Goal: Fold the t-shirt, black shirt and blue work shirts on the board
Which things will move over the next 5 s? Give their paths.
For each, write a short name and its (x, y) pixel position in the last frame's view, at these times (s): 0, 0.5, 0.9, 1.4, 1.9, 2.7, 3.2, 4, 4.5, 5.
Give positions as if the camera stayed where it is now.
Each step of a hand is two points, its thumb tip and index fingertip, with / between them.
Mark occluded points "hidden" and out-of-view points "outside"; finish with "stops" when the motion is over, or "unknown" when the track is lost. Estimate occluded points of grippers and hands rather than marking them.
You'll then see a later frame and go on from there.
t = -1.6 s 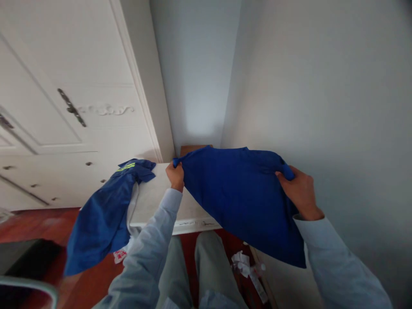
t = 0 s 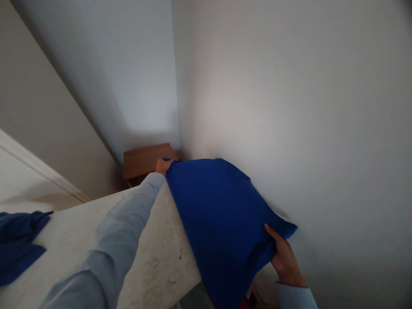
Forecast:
left hand: (173, 161)/(168, 158) (204, 195)/(198, 182) (210, 206)/(203, 191) (211, 222)/(202, 205) (212, 227)/(204, 207) (212, 232)/(206, 207) (214, 231)/(206, 209) (212, 225)/(204, 207) (212, 223)/(204, 205) (211, 222)/(205, 206)
right hand: (265, 223)/(266, 218) (248, 267)/(244, 256) (252, 295)/(247, 294) (224, 195)/(224, 182) (207, 176)/(209, 169) (162, 171)/(172, 176) (199, 157)/(203, 163) (220, 175)/(219, 171) (214, 191)/(214, 181) (230, 183)/(232, 178)

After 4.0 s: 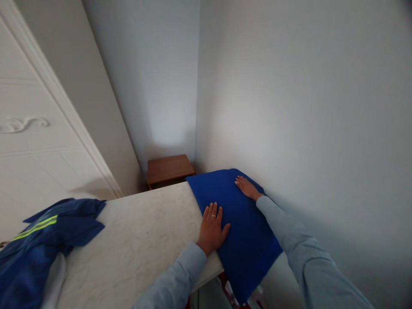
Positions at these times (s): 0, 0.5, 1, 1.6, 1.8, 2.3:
blue work shirt with reflective stripe: (39, 249) (39, 249) (39, 249) (39, 249) (48, 293) (40, 302)
left hand: (229, 224)/(222, 208) (229, 223)/(221, 206) (228, 221)/(222, 207) (57, 281)/(39, 265) outside/(13, 294) outside/(7, 308)
right hand: (234, 183)/(233, 180) (230, 196)/(229, 188) (244, 190)/(245, 187) (220, 254)/(214, 234) (206, 300)/(199, 278) outside/(167, 294)

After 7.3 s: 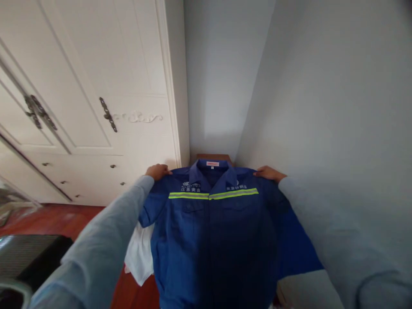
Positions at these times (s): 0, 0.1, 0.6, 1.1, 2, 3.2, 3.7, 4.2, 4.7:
left hand: (171, 174)/(165, 175) (173, 181)/(170, 181) (202, 185)/(200, 176) (205, 187)/(202, 178) (207, 192)/(204, 184) (193, 211)/(190, 200) stops
right hand: (255, 173)/(259, 176) (252, 180)/(253, 183) (218, 179)/(217, 173) (213, 186)/(213, 178) (257, 196)/(258, 187) (277, 207)/(278, 202) (277, 200)/(280, 205) (281, 204)/(281, 197) (284, 216)/(278, 197)

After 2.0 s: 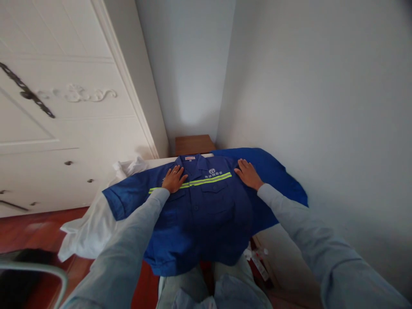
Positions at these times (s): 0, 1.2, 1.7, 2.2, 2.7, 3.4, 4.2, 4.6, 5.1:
left hand: (186, 175)/(183, 168) (173, 197)/(169, 186) (174, 197)/(169, 186) (174, 197)/(169, 186) (174, 198)/(170, 186) stops
right hand: (234, 171)/(236, 162) (252, 178)/(253, 174) (252, 172)/(255, 176) (255, 175)/(256, 169) (257, 185)/(253, 169) (259, 185)/(253, 168) (255, 178)/(256, 168) (257, 169)/(260, 165) (237, 172)/(237, 169)

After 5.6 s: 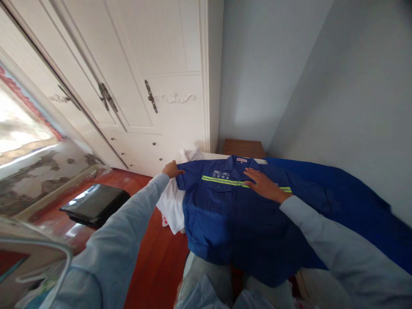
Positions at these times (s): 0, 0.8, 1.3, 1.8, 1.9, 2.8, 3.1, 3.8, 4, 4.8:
blue work shirt with reflective stripe: (237, 210) (234, 202) (234, 202) (234, 202) (234, 202) (234, 202) (234, 202) (234, 202) (240, 200) (238, 200)
left hand: (184, 171)/(178, 165) (214, 185)/(214, 176) (215, 189)/(213, 177) (221, 195)/(222, 183) (225, 194)/(224, 183) (213, 195)/(215, 183) (209, 197)/(211, 183) (188, 214)/(183, 211) (188, 212)/(186, 214) (178, 210)/(177, 215)
right hand: (244, 182)/(241, 173) (212, 193)/(209, 182) (255, 195)/(254, 183) (232, 204)/(232, 191) (233, 200)/(233, 188) (251, 214)/(248, 197) (276, 208)/(278, 192) (294, 231)/(300, 238) (303, 230)/(304, 235) (309, 247)/(304, 241)

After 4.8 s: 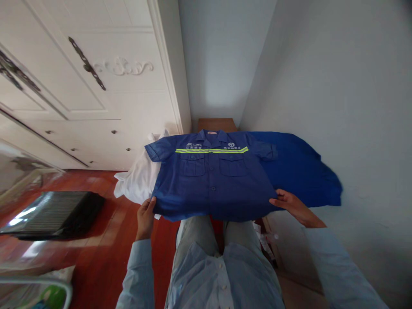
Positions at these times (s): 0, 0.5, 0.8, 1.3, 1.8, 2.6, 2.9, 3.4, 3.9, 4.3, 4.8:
blue work shirt with reflective stripe: (211, 174) (213, 175) (213, 175) (214, 182) (213, 179) (214, 180) (213, 174) stops
left hand: (155, 198)/(157, 203) (158, 199)/(158, 201) (171, 208)/(165, 206) (162, 212)/(159, 211) (163, 214)/(161, 214) (169, 220)/(168, 218) (172, 192)/(170, 194) (208, 169)/(203, 158) (209, 169)/(203, 158) (208, 171)/(203, 161) (218, 154)/(214, 148)
right hand: (270, 199)/(267, 195) (269, 202)/(268, 200) (264, 214)/(261, 207) (269, 215)/(268, 211) (268, 213)/(269, 212) (262, 228)/(264, 235) (255, 215)/(255, 219) (215, 168)/(220, 158) (221, 163)/(226, 155) (221, 167)/(226, 158) (243, 144)/(248, 137)

